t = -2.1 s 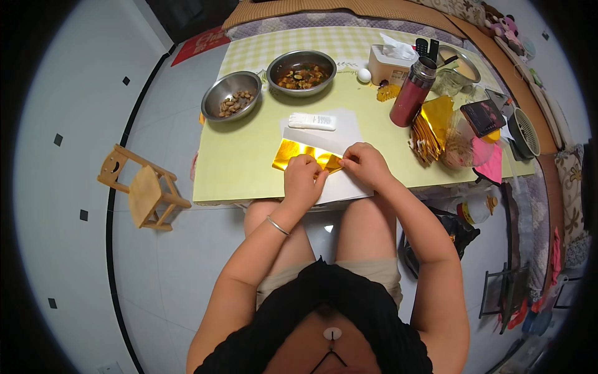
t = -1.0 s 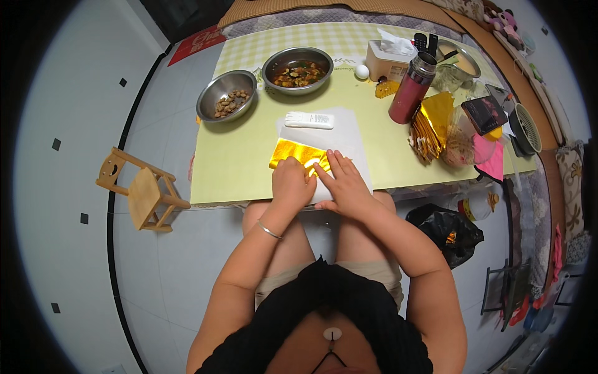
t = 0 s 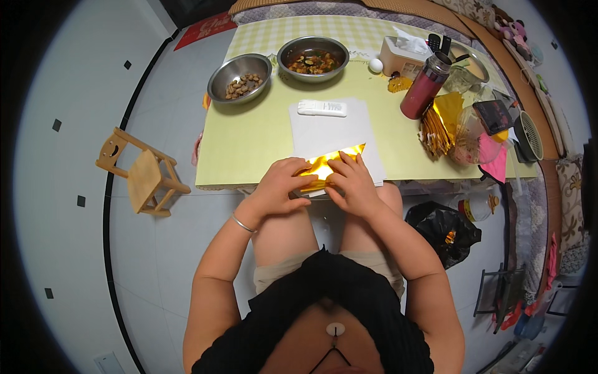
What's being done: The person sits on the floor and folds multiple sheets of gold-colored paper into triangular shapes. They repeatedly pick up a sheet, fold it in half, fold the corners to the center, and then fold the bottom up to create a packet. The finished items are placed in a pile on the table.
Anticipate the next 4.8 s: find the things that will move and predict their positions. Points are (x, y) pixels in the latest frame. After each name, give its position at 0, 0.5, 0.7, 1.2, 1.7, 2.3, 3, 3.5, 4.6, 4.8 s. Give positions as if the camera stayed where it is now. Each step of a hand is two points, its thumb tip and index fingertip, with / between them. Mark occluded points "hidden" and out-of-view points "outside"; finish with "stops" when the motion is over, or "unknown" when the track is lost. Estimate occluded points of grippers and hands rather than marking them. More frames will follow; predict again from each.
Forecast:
left hand: (310, 202)/(315, 177) (303, 178)/(298, 172) (309, 164)/(300, 163) (312, 161)/(302, 158) (315, 161)/(305, 160) (311, 158)/(304, 153) (310, 174)/(296, 154) (328, 191)/(329, 167) (318, 178)/(324, 156) (324, 188)/(328, 159)
right hand: (329, 190)/(331, 180) (326, 180)/(333, 178) (327, 178)/(335, 180) (329, 175)/(335, 171) (331, 173)/(326, 159) (331, 175)/(326, 158) (329, 176)/(325, 156) (340, 166)/(338, 143) (347, 165)/(338, 149) (342, 171)/(336, 146)

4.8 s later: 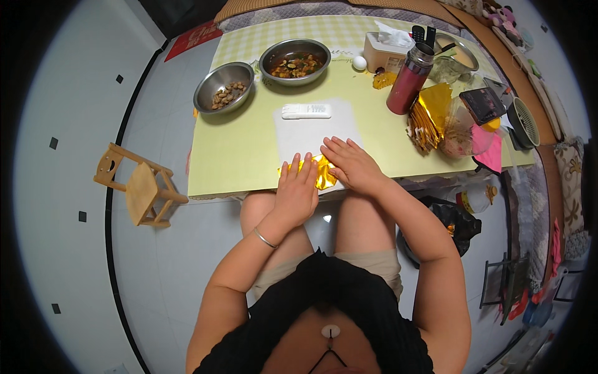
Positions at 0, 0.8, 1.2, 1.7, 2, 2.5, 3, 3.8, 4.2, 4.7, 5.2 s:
gold foil paper sheet: (321, 171) (321, 173) (319, 174) (312, 146) (313, 140) (313, 145) (334, 151) (434, 107) stops
gold foil paper sheet: hidden hidden hidden hidden hidden hidden hidden (333, 149) (333, 149) (319, 155) (320, 148)
left hand: (314, 191)/(315, 163) (297, 192)/(300, 169) (296, 184)/(299, 170) (285, 161)/(285, 160) (278, 154)/(274, 153) (277, 157)/(277, 149) (300, 163)/(299, 160) (424, 122)/(422, 129) (410, 123)/(398, 128) (298, 195)/(294, 161) (300, 186)/(305, 159)
right hand: (330, 173)/(323, 149) (345, 178)/(331, 154) (343, 174)/(334, 158) (340, 150)/(338, 147) (344, 146)/(346, 141) (351, 150)/(347, 146) (366, 154)/(365, 157) (442, 181)/(437, 177) (398, 177)/(393, 173) (350, 186)/(346, 149) (361, 154)/(352, 146)

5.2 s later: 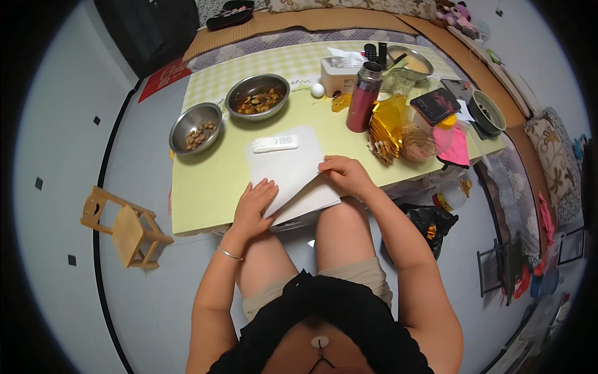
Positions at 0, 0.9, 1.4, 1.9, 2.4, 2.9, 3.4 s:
left hand: (276, 213)/(278, 187) (262, 184)/(255, 192) (270, 184)/(271, 167) (280, 219)/(272, 190) (256, 175)/(251, 168) (257, 179)/(258, 181) (266, 189)/(257, 194)
right hand: (330, 175)/(321, 169) (317, 164)/(325, 164) (317, 165)/(324, 155) (315, 197)/(316, 165) (317, 161)/(319, 149) (318, 157)/(319, 162) (323, 169)/(329, 174)

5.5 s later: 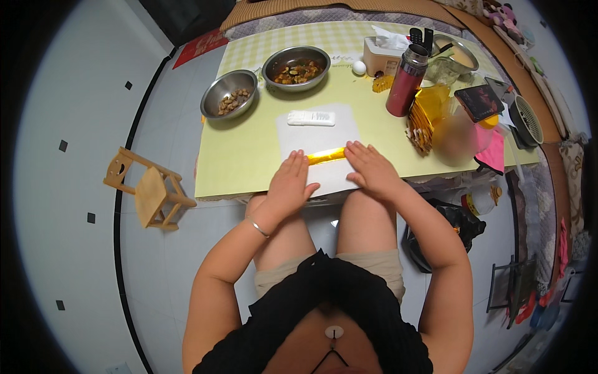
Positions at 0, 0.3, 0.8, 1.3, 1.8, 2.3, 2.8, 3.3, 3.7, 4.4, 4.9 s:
gold foil paper sheet: (325, 156) (324, 155) (328, 153) (331, 121) (318, 182) (319, 183) (324, 168) (325, 162) (325, 154) stops
left hand: (314, 182)/(305, 156) (311, 168)/(305, 165) (319, 158)/(313, 157) (299, 127)/(306, 120) (305, 158)/(311, 163) (304, 182)/(311, 165) (300, 200)/(302, 188) (293, 170)/(290, 174) (295, 150)/(287, 153) (333, 189)/(327, 153) (335, 195)/(332, 156)
right hand: (348, 175)/(347, 151) (345, 160)/(344, 158) (341, 149)/(342, 145) (349, 145)/(377, 104) (354, 179)/(340, 152) (358, 182)/(342, 170) (358, 181)/(356, 180) (361, 158)/(359, 160) (356, 147)/(365, 148) (356, 144)/(362, 146) (329, 179)/(331, 147)

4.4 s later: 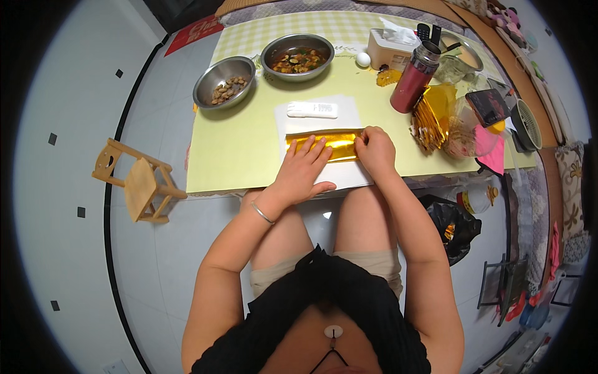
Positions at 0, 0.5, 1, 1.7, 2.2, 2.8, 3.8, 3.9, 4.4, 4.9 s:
gold foil paper sheet: (327, 146) (327, 144) (325, 150) (318, 147) (310, 142) (308, 142) (316, 158) stops
left hand: (333, 187)/(328, 149) (335, 192)/(332, 151) (302, 181)/(297, 146) (324, 177)/(319, 166) (325, 158)/(317, 162) (321, 160)/(313, 162) (295, 169)/(298, 161) (299, 163)/(300, 153) (302, 159)/(301, 143) (294, 162)/(294, 155)
right hand: (358, 140)/(364, 142) (329, 176)/(332, 142) (356, 172)/(354, 157) (351, 170)/(350, 163) (342, 151)/(347, 136) (323, 193)/(326, 155) (318, 177)/(327, 174) (318, 173)/(326, 172) (319, 174)/(320, 154) (320, 174)/(316, 152)

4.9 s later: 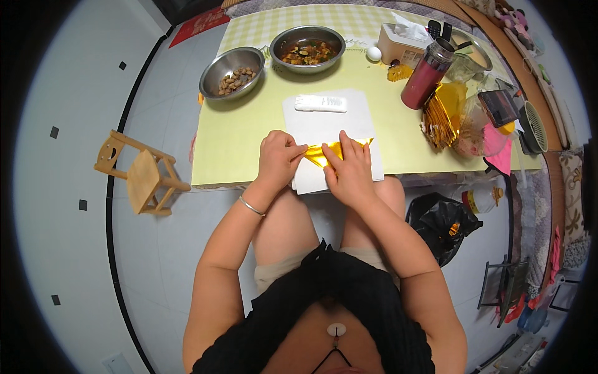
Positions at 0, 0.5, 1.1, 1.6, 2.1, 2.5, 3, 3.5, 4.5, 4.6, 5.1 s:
gold foil paper sheet: (325, 153) (325, 153) (335, 157) (329, 156) (335, 158) (335, 160) (331, 163) (330, 132) (334, 140) (335, 143) (360, 144)
left hand: (303, 155)/(302, 148) (312, 161)/(311, 154) (320, 150)/(322, 144) (328, 197)/(333, 160) (308, 165)/(313, 149) (312, 177)/(314, 156) (305, 165)/(309, 157) (294, 143)/(291, 140) (298, 152)/(298, 143) (299, 153)/(300, 148) (334, 157)/(332, 155)
right hand: (329, 168)/(326, 145) (330, 166)/(327, 144) (348, 147)/(338, 132) (345, 169)/(344, 134) (357, 168)/(352, 142) (361, 167)/(354, 144) (359, 160)/(358, 151) (362, 140)/(365, 137) (366, 153)/(362, 153) (369, 153)/(365, 154) (395, 148)/(393, 151)

